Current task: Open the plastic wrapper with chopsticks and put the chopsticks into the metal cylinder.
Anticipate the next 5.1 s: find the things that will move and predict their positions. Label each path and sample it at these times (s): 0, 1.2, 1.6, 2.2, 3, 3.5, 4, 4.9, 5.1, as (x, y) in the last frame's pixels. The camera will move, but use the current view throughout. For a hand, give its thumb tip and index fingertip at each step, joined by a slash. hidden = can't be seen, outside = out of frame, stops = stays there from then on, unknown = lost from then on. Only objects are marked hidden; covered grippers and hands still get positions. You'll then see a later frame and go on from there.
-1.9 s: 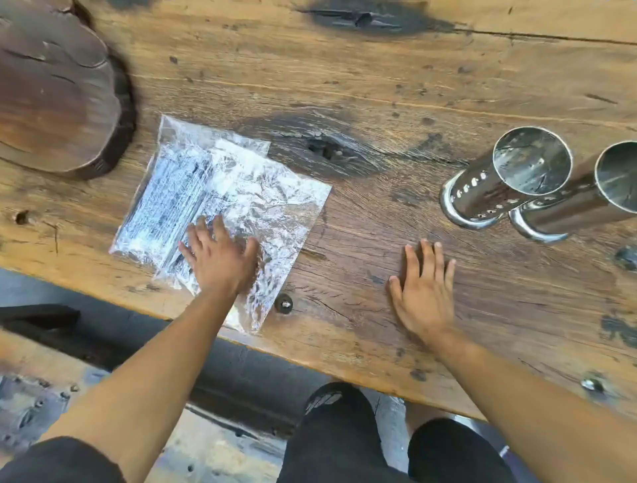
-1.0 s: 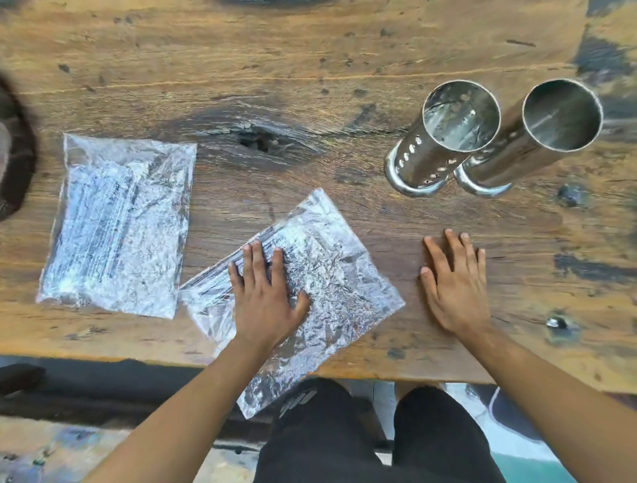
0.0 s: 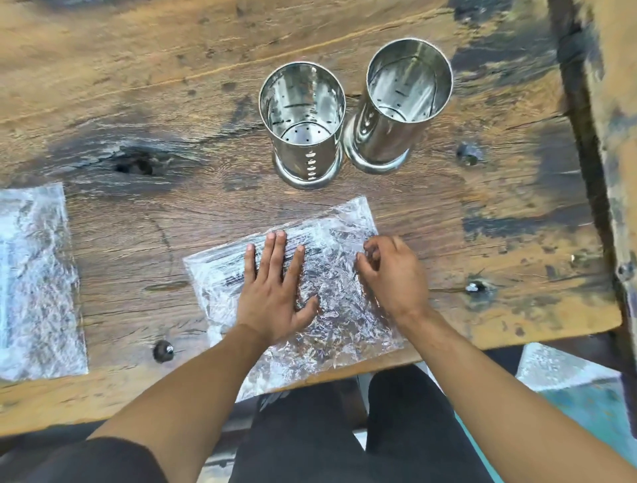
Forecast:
left hand: (314, 293)/(296, 244) (310, 290)/(296, 244) (311, 288)/(297, 242) (310, 290)/(295, 244) (310, 289)/(294, 246) (311, 289)/(296, 243) (308, 290)/(285, 243) (306, 285)/(277, 243) (307, 285)/(277, 244)
right hand: (360, 255)/(369, 247) (360, 226)/(368, 226) (382, 215)/(388, 220) (390, 268)/(408, 278) (380, 261)/(382, 237) (366, 253)/(367, 252) (332, 260)/(324, 244) (316, 262)/(319, 241) (312, 261)/(316, 245)

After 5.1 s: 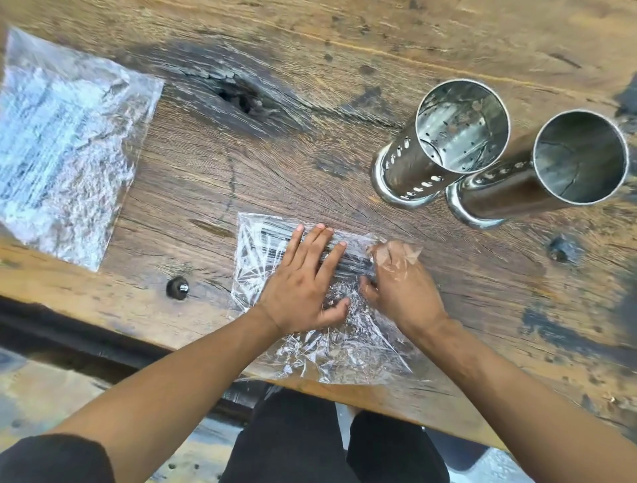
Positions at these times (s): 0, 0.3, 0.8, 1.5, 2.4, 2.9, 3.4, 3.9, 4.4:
clear plastic wrapper: (328, 304) (333, 302) (342, 301) (339, 302) (334, 302) (336, 308) (334, 306) (334, 312) (338, 298)
bundle of dark chopsticks: (320, 251) (324, 252) (365, 269) (378, 278) (383, 283) (412, 302) (422, 295) (469, 314) outside
left hand: (345, 295)/(336, 242) (345, 293)/(336, 239) (346, 291)/(339, 235) (344, 289)/(336, 234) (343, 289)/(337, 234) (340, 290)/(338, 236) (324, 271)/(339, 230) (335, 296)/(341, 250) (341, 285)/(342, 234)
right hand: (363, 275)/(374, 262) (373, 279)/(378, 268) (394, 303)/(411, 283) (385, 270)/(378, 265) (379, 289)/(376, 254) (410, 298)/(401, 281) (418, 308)/(414, 278) (436, 303)/(444, 292) outside

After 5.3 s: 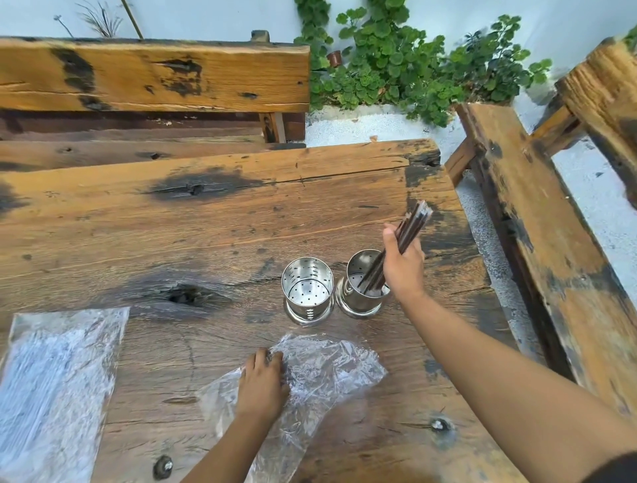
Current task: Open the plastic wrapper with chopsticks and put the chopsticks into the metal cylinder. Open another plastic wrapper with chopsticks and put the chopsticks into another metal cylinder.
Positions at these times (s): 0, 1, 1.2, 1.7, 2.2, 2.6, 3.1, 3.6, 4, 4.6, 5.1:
clear plastic wrapper: (291, 390) (291, 397) (294, 401) (298, 405) (268, 435) outside outside outside outside (77, 428) (94, 357)
clear plastic wrapper: (58, 396) (58, 396) (58, 396) (58, 396) (58, 396) (58, 396) (58, 396) (51, 388) (129, 340) (235, 376) (272, 394)
bundle of dark chopsticks: (396, 247) (379, 268) stops
bundle of dark chopsticks: (30, 393) (30, 393) (30, 393) (30, 393) (30, 393) (30, 393) (30, 393) (29, 392) (107, 333) (217, 352) (254, 371)
left hand: (284, 382)/(281, 355) (288, 379)/(281, 371) (291, 382)/(280, 386) (297, 407)/(280, 364) (274, 434)/(255, 395) outside/(194, 474) outside outside outside (88, 403)/(58, 392) (114, 347)/(99, 334)
right hand: (387, 231)/(383, 228) (387, 266)/(386, 266) (389, 267)/(385, 269) (381, 293)/(403, 278) (339, 380)/(340, 363) (278, 385)/(278, 370) (133, 412)/(124, 415) (71, 421)/(47, 412) (133, 375)/(128, 351) (228, 418)/(232, 391) (256, 441)/(266, 414)

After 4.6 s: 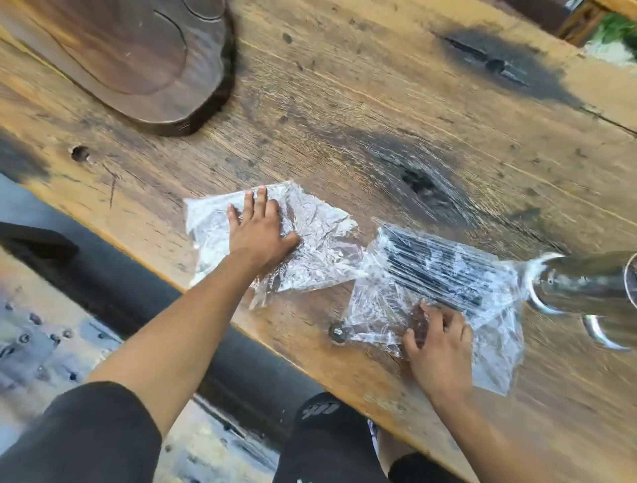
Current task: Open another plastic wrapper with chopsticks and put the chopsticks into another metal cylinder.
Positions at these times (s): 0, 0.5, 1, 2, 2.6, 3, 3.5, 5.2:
clear plastic wrapper: (274, 241) (312, 188) (316, 196) stops
clear plastic wrapper: (438, 304) (464, 346) (474, 364) (496, 392) (501, 390) (497, 389) (504, 393) (504, 396)
bundle of dark chopsticks: (435, 269) (459, 313) (472, 327) (520, 369) stops
left hand: (298, 229)/(272, 199) (336, 192)/(326, 169) (422, 295)/(427, 258) (511, 381)/(511, 332) (521, 394)/(530, 350) (509, 388)/(524, 347) (506, 387)/(521, 345) (524, 388)/(516, 338)
right hand: (413, 335)/(429, 315) (426, 373)/(448, 358) (437, 383)/(455, 362) (563, 431)/(579, 430) (577, 422)/(575, 431) (573, 412)/(579, 425) (586, 409)/(592, 418) (531, 409)/(547, 376)

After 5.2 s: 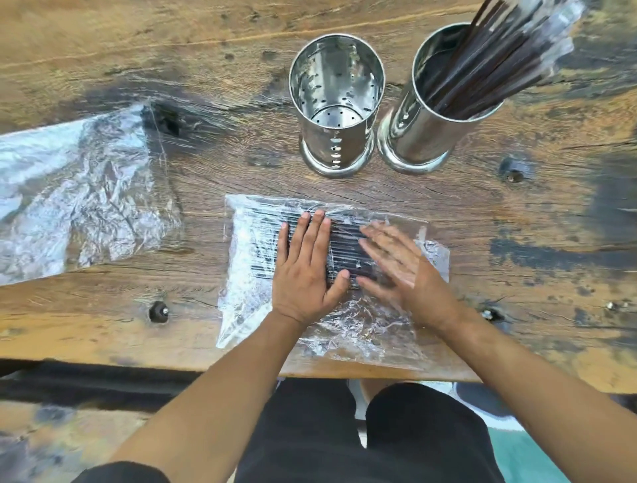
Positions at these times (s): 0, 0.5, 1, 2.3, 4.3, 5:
bundle of dark chopsticks: (320, 249) (325, 247) (329, 244) (352, 249) (386, 271) (444, 272)

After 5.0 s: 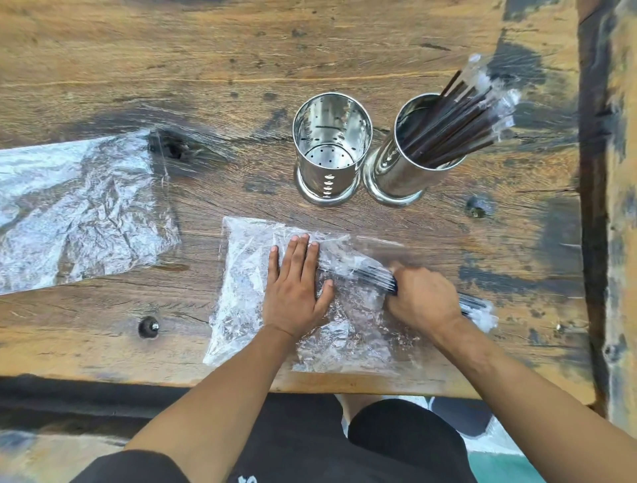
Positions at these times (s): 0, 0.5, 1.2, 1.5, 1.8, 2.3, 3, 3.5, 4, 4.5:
clear plastic wrapper: (314, 297) (291, 304) (245, 314) (241, 298) (243, 298) (241, 300) (243, 302) (243, 302) (242, 300) (251, 309)
bundle of dark chopsticks: (418, 294) (433, 304) (355, 238) (335, 92) outside (346, 74) (338, 108) (340, 106) (344, 112) (332, 112)
left hand: (328, 279)/(310, 242) (297, 301)/(278, 249) (253, 289)/(223, 264) (249, 277)/(220, 249) (253, 277)/(223, 247) (255, 278)/(221, 246) (254, 280)/(224, 246) (255, 279)/(223, 247) (251, 274)/(224, 247) (259, 298)/(228, 261)
right hand: (384, 286)/(387, 270) (401, 301)/(408, 292) (343, 248)/(353, 246) (304, 115)/(300, 97) outside (323, 72)/(329, 68) (323, 109)/(339, 93) (332, 88)/(355, 108) (338, 104)/(365, 113) (352, 103)/(409, 62)

